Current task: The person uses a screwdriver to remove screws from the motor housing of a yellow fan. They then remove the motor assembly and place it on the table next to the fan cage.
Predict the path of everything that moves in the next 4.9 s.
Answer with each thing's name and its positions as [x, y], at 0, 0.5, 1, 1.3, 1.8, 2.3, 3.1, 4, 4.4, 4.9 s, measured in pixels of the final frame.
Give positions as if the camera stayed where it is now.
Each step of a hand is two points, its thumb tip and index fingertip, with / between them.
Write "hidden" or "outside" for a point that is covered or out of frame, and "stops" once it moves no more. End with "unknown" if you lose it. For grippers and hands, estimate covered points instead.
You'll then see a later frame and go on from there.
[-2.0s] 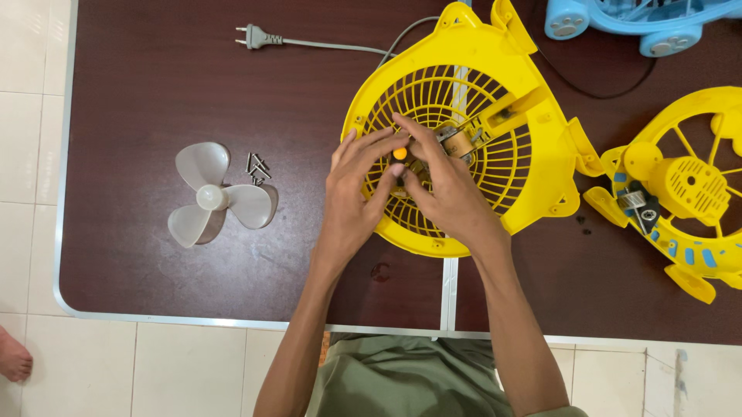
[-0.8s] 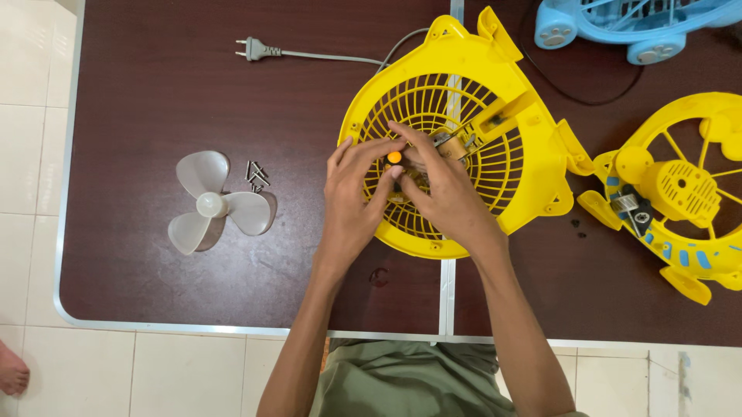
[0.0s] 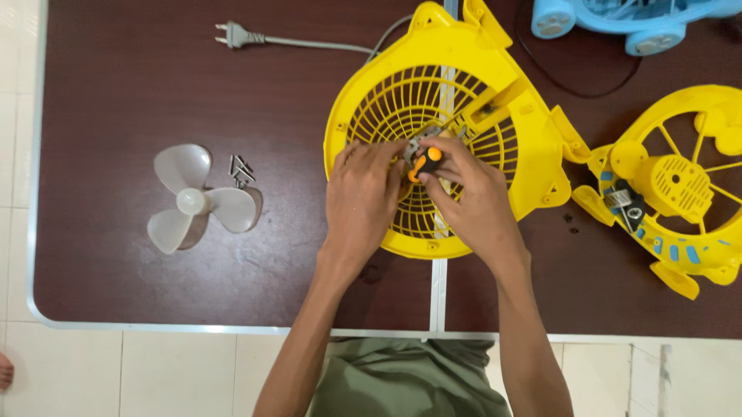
black and orange screwdriver: [424, 162] [422, 163] [430, 164] [438, 160] [442, 157] [434, 162] [426, 166] [424, 180] stops
left hand: [400, 165]/[403, 147] [396, 164]/[401, 147] [399, 162]/[400, 146] [403, 179]/[399, 174] [393, 187]/[388, 185] [397, 185]/[388, 168] [398, 183]/[394, 166] [428, 191]/[428, 169] [432, 194]/[417, 176] [430, 194]/[435, 165]
right hand: [423, 178]/[424, 142] [422, 175]/[421, 144] [425, 174]/[439, 150] [435, 163]/[453, 140] [437, 162]/[457, 139] [430, 170]/[443, 144] [420, 176]/[429, 152] [422, 192]/[423, 164] [417, 196]/[430, 154] [417, 198]/[416, 137]

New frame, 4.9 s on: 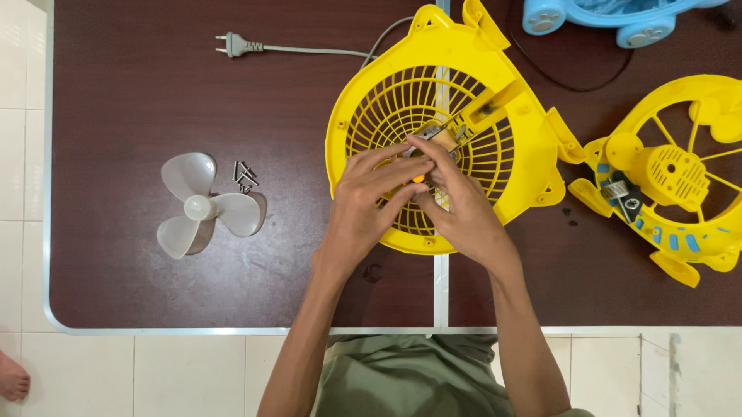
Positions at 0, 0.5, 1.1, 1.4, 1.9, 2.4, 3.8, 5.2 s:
left hand: [423, 190]/[427, 161] [422, 181]/[426, 156] [438, 192]/[411, 175] [425, 186]/[425, 163] [431, 198]/[417, 167] [421, 191]/[411, 165] [420, 189]/[429, 166] [421, 182]/[418, 152]
right hand: [411, 194]/[407, 134] [417, 184]/[425, 134] [415, 194]/[420, 146] [418, 192]/[425, 146] [415, 204]/[417, 151] [418, 197]/[415, 148] [419, 195]/[423, 143] [419, 187]/[432, 139]

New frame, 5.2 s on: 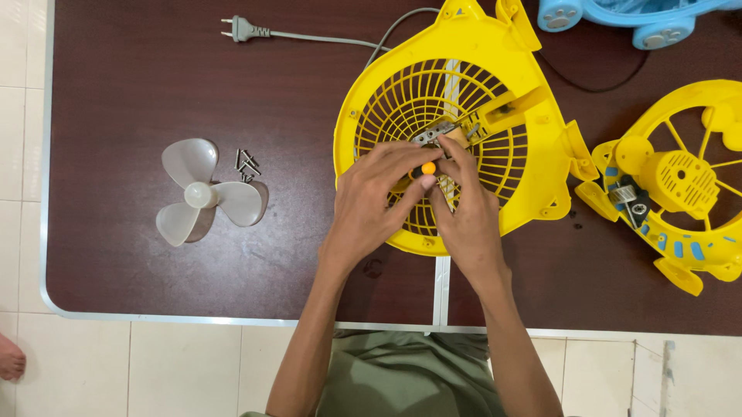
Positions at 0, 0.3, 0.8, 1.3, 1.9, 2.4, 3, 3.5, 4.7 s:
black and orange screwdriver: [424, 170] [419, 177] [426, 176] [430, 173] [432, 169] [445, 163] [443, 165] [452, 161] hidden
left hand: [435, 180]/[434, 150] [442, 189]/[411, 172] [441, 190]/[436, 162] [434, 186]/[439, 156] [414, 166]/[417, 147] [393, 183]/[396, 169] [404, 172]/[404, 149] [393, 180]/[401, 152] [396, 177]/[406, 159]
right hand: [431, 185]/[447, 136] [419, 197]/[437, 137] [427, 192]/[435, 136] [428, 186]/[440, 132] [429, 180]/[440, 142] [440, 173]/[455, 139] [437, 174]/[453, 139] [443, 171]/[465, 139] [442, 168]/[435, 112]

